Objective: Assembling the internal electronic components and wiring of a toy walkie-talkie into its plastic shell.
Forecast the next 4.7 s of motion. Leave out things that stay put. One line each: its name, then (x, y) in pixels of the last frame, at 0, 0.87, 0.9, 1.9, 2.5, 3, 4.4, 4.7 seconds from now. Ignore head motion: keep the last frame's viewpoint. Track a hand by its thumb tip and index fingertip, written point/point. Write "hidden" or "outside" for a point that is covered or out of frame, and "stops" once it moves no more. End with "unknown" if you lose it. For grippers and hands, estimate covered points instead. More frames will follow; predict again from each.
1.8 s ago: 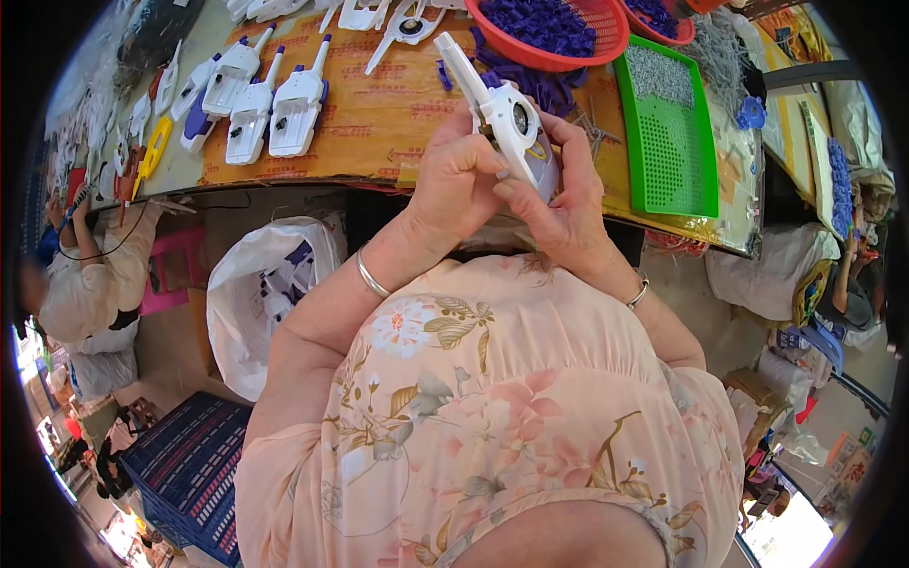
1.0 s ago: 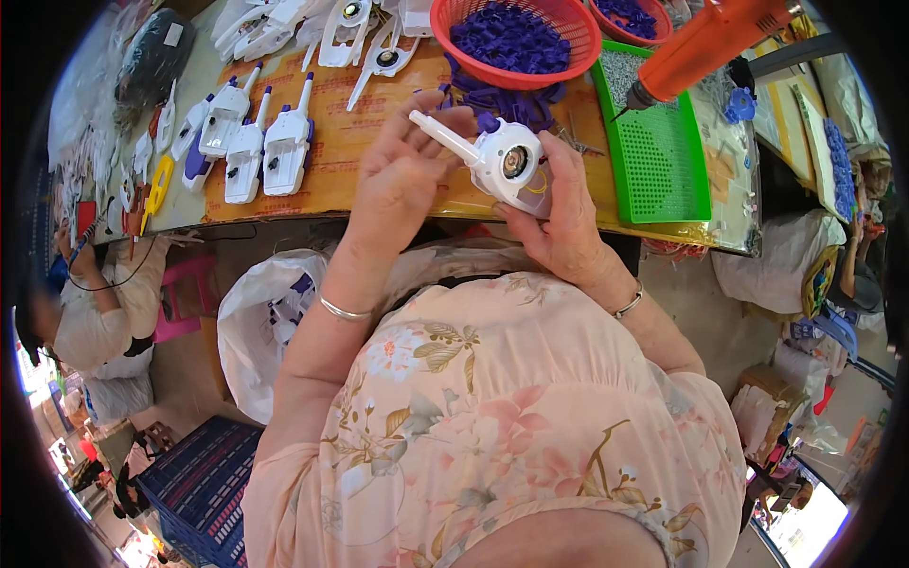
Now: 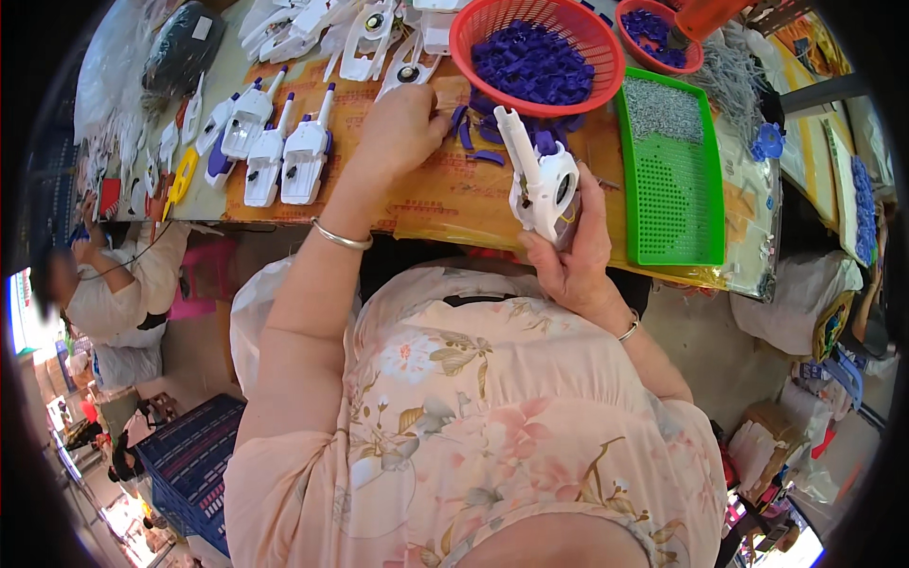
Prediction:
white toy walkie-talkie with wired shell halves: (545, 192) (536, 166) (537, 166) (527, 169) (527, 166) (531, 169) (530, 178) (530, 180)
curved purple plastic side button: hidden (474, 197) (475, 197) (492, 181) (494, 176) (494, 177) stops
left hand: (436, 114)/(426, 109) (483, 207)/(491, 180) (483, 206)/(491, 175) (494, 185)/(484, 164) (499, 181)/(486, 165) (505, 186)/(483, 167) (503, 188)/(504, 142) (498, 186)/(508, 148)
right hand: (525, 235)/(578, 168) (524, 211)/(569, 154) (523, 211)/(569, 155) (509, 215)/(556, 156) (510, 214)/(559, 155) (514, 216)/(561, 157) (515, 227)/(564, 162) (513, 228)/(561, 163)

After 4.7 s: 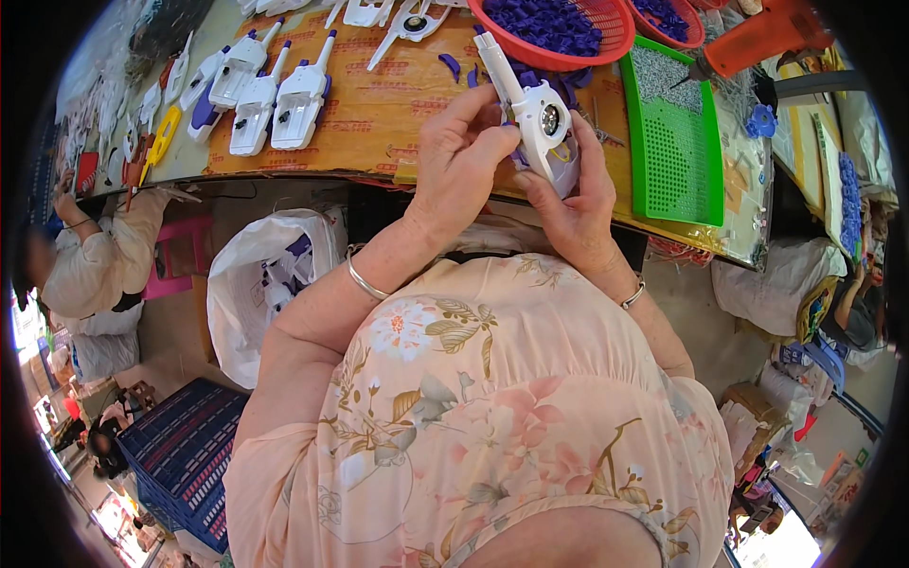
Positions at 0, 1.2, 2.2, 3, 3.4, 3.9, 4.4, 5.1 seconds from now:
white toy walkie-talkie with wired shell halves: (541, 128) (539, 130) (538, 136) (537, 137) (534, 139) (531, 141) stops
curved purple plastic side button: (508, 126) (511, 138) (497, 134) (496, 137) (493, 141) (491, 144) stops
left hand: (512, 129)/(522, 94) (517, 149)/(529, 97) (510, 143)/(519, 113) (520, 145)/(522, 117) (521, 150)/(522, 125) (527, 159)/(518, 113) (527, 156)/(520, 114) (521, 163)/(521, 125)

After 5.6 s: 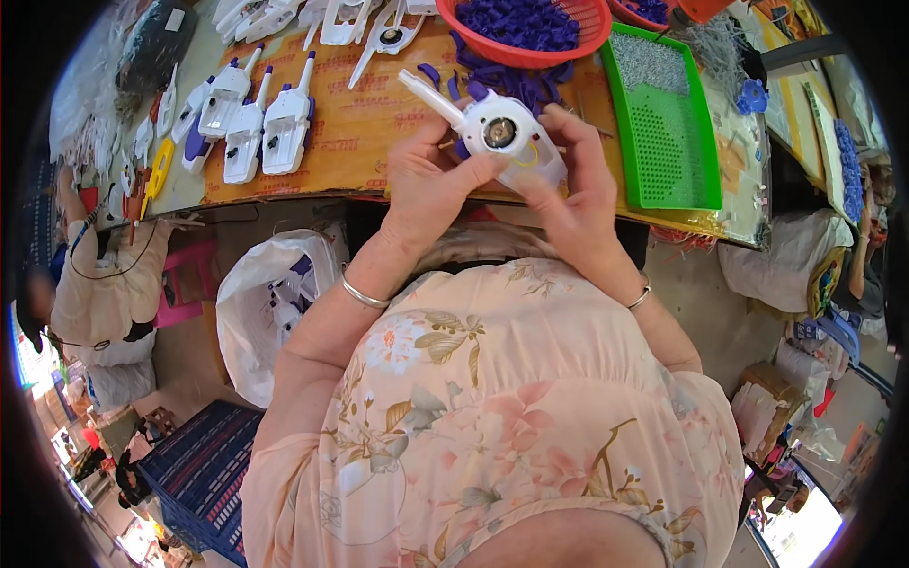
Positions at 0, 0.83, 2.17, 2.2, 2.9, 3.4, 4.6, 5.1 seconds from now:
white toy walkie-talkie with wired shell halves: (507, 139) (480, 119) (478, 113) (477, 113) (470, 116) (474, 113) (480, 104) (500, 105)
curved purple plastic side button: (462, 148) (426, 119) (448, 119) (448, 118) (429, 112) (432, 108) (431, 80) (468, 86)
left hand: (499, 156)/(487, 113) (465, 109)/(457, 100) (425, 100)/(455, 105) (427, 100)/(455, 105) (471, 123)/(467, 110) (489, 147)/(473, 117) (499, 159)/(467, 97) (506, 170)/(466, 86)
right hand: (519, 176)/(547, 121) (533, 136)/(517, 145) (535, 125)/(512, 127) (535, 126)/(512, 127) (516, 138)/(500, 151) (514, 131)/(503, 149) (511, 143)/(501, 142) (492, 141)/(511, 90)

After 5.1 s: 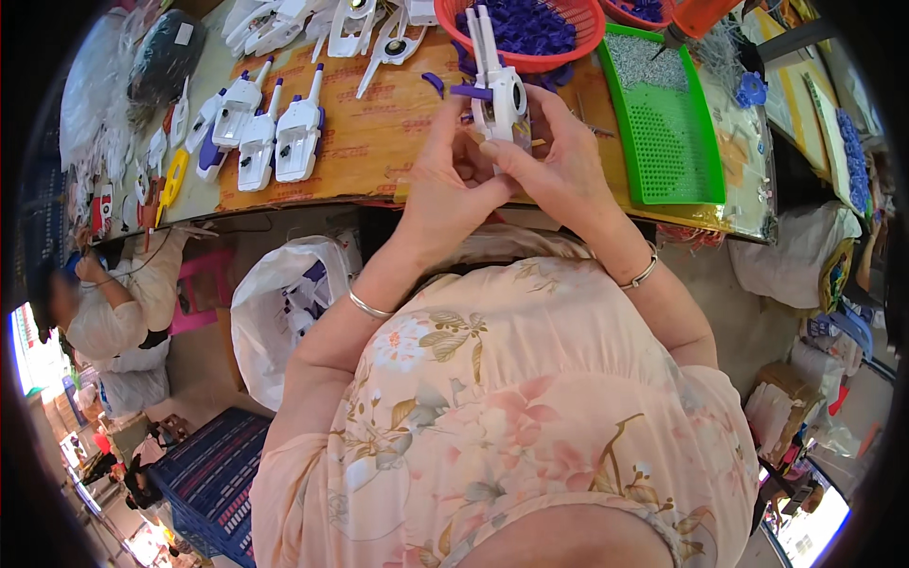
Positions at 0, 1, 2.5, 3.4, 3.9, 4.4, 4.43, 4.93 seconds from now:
white toy walkie-talkie with wired shell halves: (503, 109) (509, 137) (513, 131) (515, 125) (514, 127) stops
curved purple plastic side button: (472, 92) (460, 141) (449, 143) (473, 132) stops
left hand: (511, 172)/(470, 92) (486, 148)/(494, 120) (471, 147)/(468, 129) (478, 140)/(470, 124) (480, 139)/(472, 122) (483, 139)/(468, 127) stops
right hand: (496, 145)/(514, 95) (523, 154)/(528, 103) (509, 164)/(542, 99) stops

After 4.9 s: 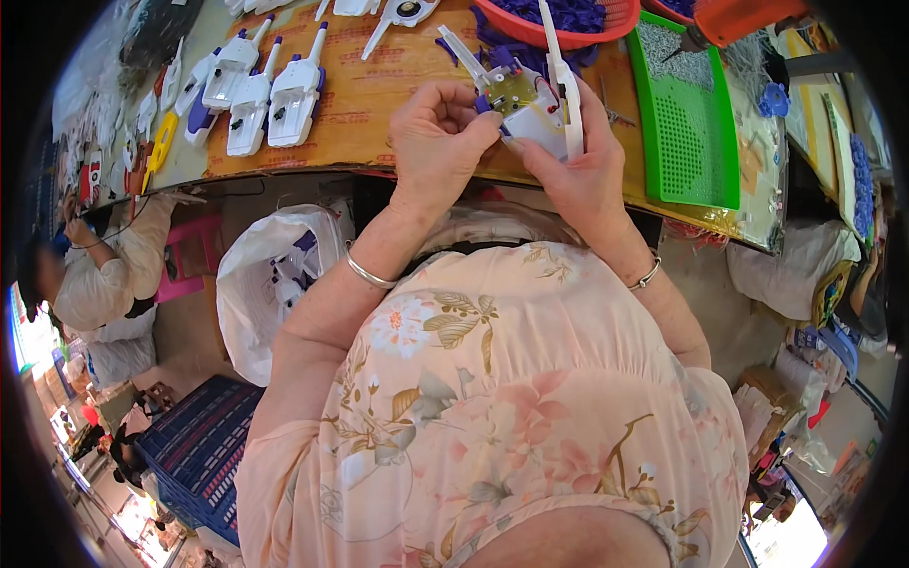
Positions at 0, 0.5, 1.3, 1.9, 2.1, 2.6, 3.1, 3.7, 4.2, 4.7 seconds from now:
white toy walkie-talkie with wired shell halves: (528, 108) (526, 107) (546, 120) (526, 121) (531, 112) (533, 119) (536, 116) (537, 110) stops
curved purple plastic side button: (484, 106) (480, 108) (501, 122) (485, 131) (486, 127) (489, 131) (494, 134) (514, 145) stops
left hand: (496, 115)/(483, 102) (495, 115)/(488, 102) (516, 131)/(496, 98) (514, 151)/(518, 90) (511, 144)/(515, 89) (509, 148)/(518, 107) (517, 151)/(520, 96) (537, 163)/(534, 115) (534, 164)/(537, 113) (530, 169)/(536, 109)
right hand: (520, 145)/(563, 78) (517, 148)/(562, 80) (537, 158)/(570, 79) (541, 153)/(561, 80) (538, 146)/(573, 75) (533, 160)/(559, 87) (539, 150)/(572, 86) (536, 139)/(534, 124) (531, 139)/(534, 133) (530, 142)/(539, 138)

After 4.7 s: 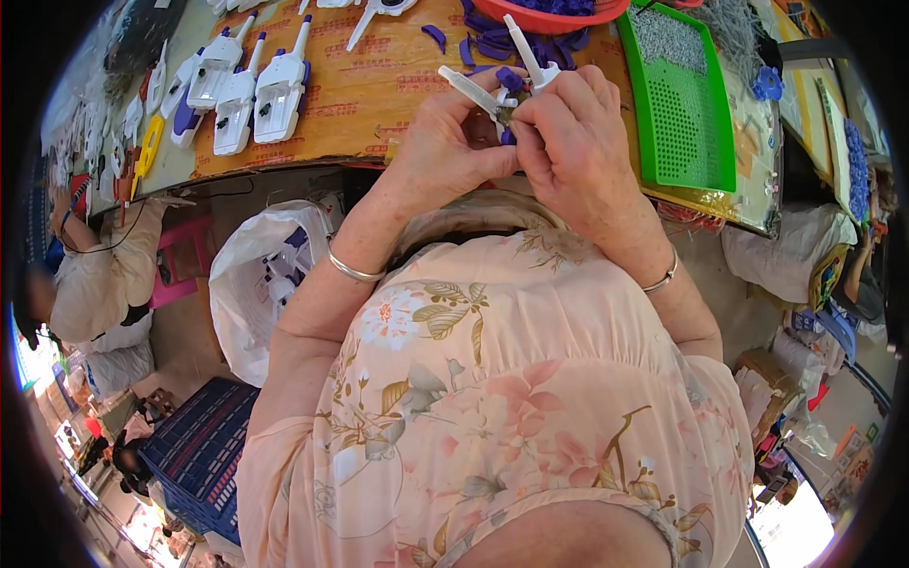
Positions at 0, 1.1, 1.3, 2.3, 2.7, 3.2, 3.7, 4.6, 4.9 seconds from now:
white toy walkie-talkie with wired shell halves: (525, 92) (528, 95) (524, 98) (541, 109) (532, 111) (547, 130) (539, 121) stops
curved purple plastic side button: (507, 138) (516, 135) (515, 134) (517, 144) (523, 148) (502, 132) (488, 125) stops
left hand: (522, 155)/(527, 95) (536, 149)/(531, 112) (536, 145)/(531, 111) (541, 162)/(542, 103) (542, 165)/(537, 129) (534, 154)/(534, 101) (516, 143)/(517, 96) (514, 146)/(517, 113) (515, 151)/(518, 105)
right hand: (522, 128)/(531, 124) (528, 124)/(540, 121) (528, 128)/(539, 123) (542, 138)/(546, 123) (542, 139)/(550, 132) (577, 131)/(610, 73) (577, 160)/(597, 89) (569, 175)/(567, 109) (560, 176)/(570, 106)

